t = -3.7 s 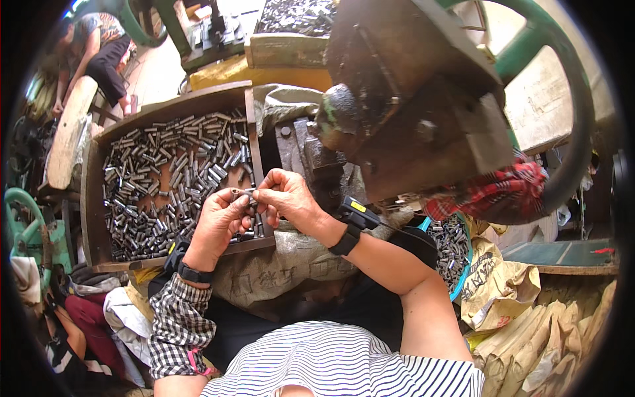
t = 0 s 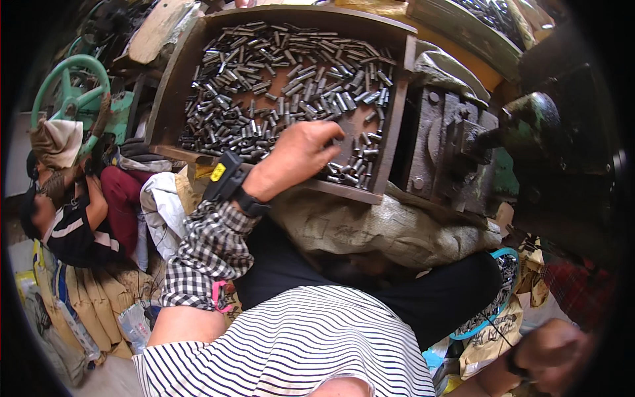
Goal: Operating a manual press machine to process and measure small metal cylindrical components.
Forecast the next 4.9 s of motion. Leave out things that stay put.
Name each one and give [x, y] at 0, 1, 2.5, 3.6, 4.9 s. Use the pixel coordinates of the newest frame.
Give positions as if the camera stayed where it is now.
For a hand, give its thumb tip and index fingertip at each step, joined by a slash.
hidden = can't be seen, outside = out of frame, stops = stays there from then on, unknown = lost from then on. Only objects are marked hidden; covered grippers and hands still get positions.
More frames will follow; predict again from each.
small metal cylinder assembly: hidden [352, 100] [374, 148] [380, 140] [321, 132]
left hand: [335, 149]/[336, 136] [347, 145]/[348, 140] [364, 133]/[365, 134] [364, 132]/[371, 133] [315, 136]/[317, 126]

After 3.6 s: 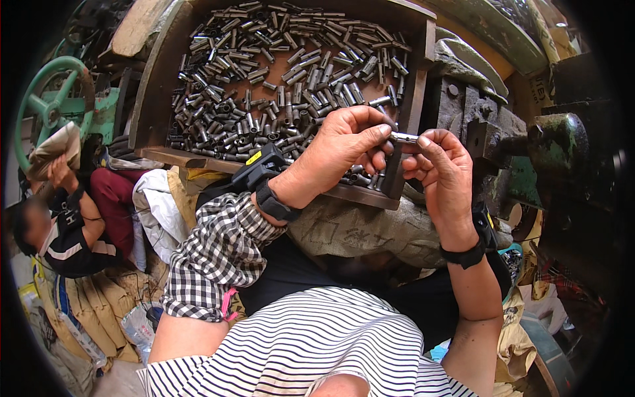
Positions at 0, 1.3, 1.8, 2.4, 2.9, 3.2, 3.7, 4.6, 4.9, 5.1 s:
small metal cylinder assembly: [403, 138] [333, 125] hidden hidden [385, 136] [389, 128] [382, 119] [369, 124] [377, 137] [370, 131]
small metal cylinder assembly: hidden [373, 124] [412, 130] [411, 135] [407, 137] [403, 135] [405, 139] [401, 139] [395, 141] [390, 149]
left hand: [386, 129]/[392, 129] [326, 129]/[328, 118] [368, 132]/[377, 129] [369, 134]/[368, 127] [397, 146]/[395, 146] [394, 142]/[398, 140] [382, 123]/[391, 126] [388, 127]/[392, 130] [395, 145]/[395, 143] [383, 141]/[386, 139]
right hand: [427, 138]/[425, 136] [390, 136]/[388, 134] [412, 136]/[421, 127] [412, 140]/[409, 127] [424, 132]/[419, 131] [420, 133]/[416, 138] [421, 132]/[417, 148] [418, 135]/[414, 150] [410, 138]/[408, 157] [399, 139]/[396, 156]

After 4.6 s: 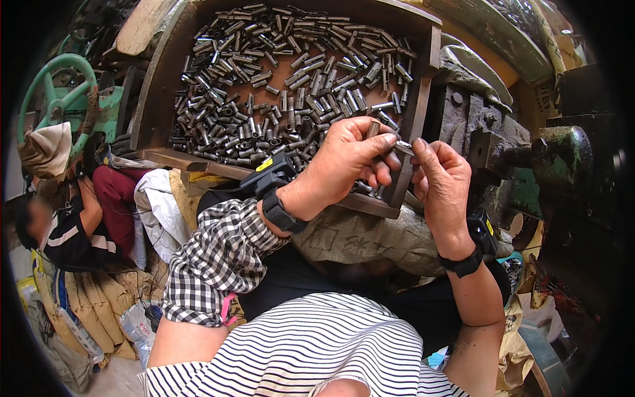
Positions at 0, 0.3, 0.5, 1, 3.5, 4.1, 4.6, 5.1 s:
green press handwheel wrapped with red plaid cloth: [566, 293] [566, 293] [566, 293] [566, 293] hidden [570, 312] [562, 306] [562, 306]
small metal cylinder assembly: [372, 132] [380, 145] [373, 139] [310, 136] hidden [463, 144] hidden hidden
small metal cylinder assembly: [404, 148] [398, 150] [392, 157] [331, 146] [467, 145] hidden hidden hidden
left hand: [392, 136]/[395, 139] [397, 154]/[398, 151] [386, 149]/[389, 147] [320, 144]/[324, 139] [466, 146]/[467, 135] [460, 150]/[457, 138] [369, 163]/[379, 150] [371, 164]/[374, 152]
right hand: [422, 144]/[417, 159] [414, 147]/[411, 166] [402, 148]/[399, 165] unknown

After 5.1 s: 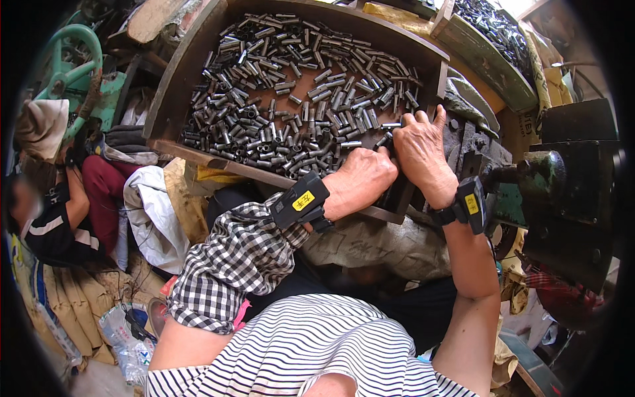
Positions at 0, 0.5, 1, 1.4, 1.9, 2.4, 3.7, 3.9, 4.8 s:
small metal cylinder assembly: [391, 126] [411, 167] [412, 171] [413, 171] [410, 171] [414, 178] [416, 178] [404, 180] hidden
left hand: [376, 177]/[380, 166] [375, 167]/[376, 156] [395, 165]/[396, 155] [400, 160]/[403, 160] [402, 162]/[402, 163] [407, 172]/[404, 172] [408, 174]/[408, 172] [402, 145]/[406, 156] [408, 180]/[396, 190]
right hand: [403, 141]/[404, 136] [410, 179]/[420, 174] [421, 173]/[422, 170] [426, 174]/[425, 170] [424, 174]/[423, 171] [425, 177]/[425, 173] [428, 175]/[420, 173] [419, 185]/[410, 191] [400, 194]/[409, 196]

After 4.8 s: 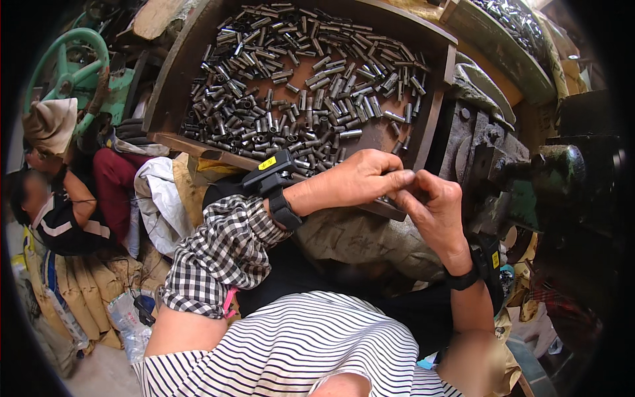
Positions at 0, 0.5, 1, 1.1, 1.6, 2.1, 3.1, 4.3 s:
left hand: [409, 172]/[398, 183] [378, 158]/[375, 143] [381, 159]/[379, 151] [379, 159]/[380, 152] [405, 151]/[404, 153] [404, 146]/[406, 148] [407, 153]/[410, 150] [409, 148]/[408, 158]
right hand: [401, 187]/[412, 189] [404, 122]/[403, 115] [413, 171]/[423, 162] [412, 174]/[422, 165] [430, 168]/[424, 166] [431, 165]/[422, 164] [435, 165]/[427, 167] [425, 175]/[429, 167]

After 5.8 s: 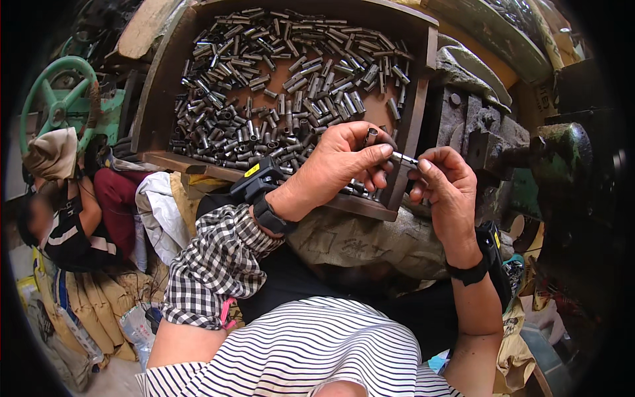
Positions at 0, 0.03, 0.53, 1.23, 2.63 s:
small metal cylinder assembly: [371, 137] [371, 136] [371, 141] [366, 155] [321, 156]
small metal cylinder assembly: [405, 160] [405, 159] [402, 163] [395, 177] [361, 167]
left hand: [386, 147]/[389, 148] [387, 147]/[390, 148] [389, 152]/[390, 154] [386, 171]/[384, 167] [348, 164]/[352, 158]
right hand: [425, 161]/[422, 161] [425, 161]/[422, 160] [421, 162]/[419, 161] [410, 174]/[412, 177] [523, 360]/[545, 345]

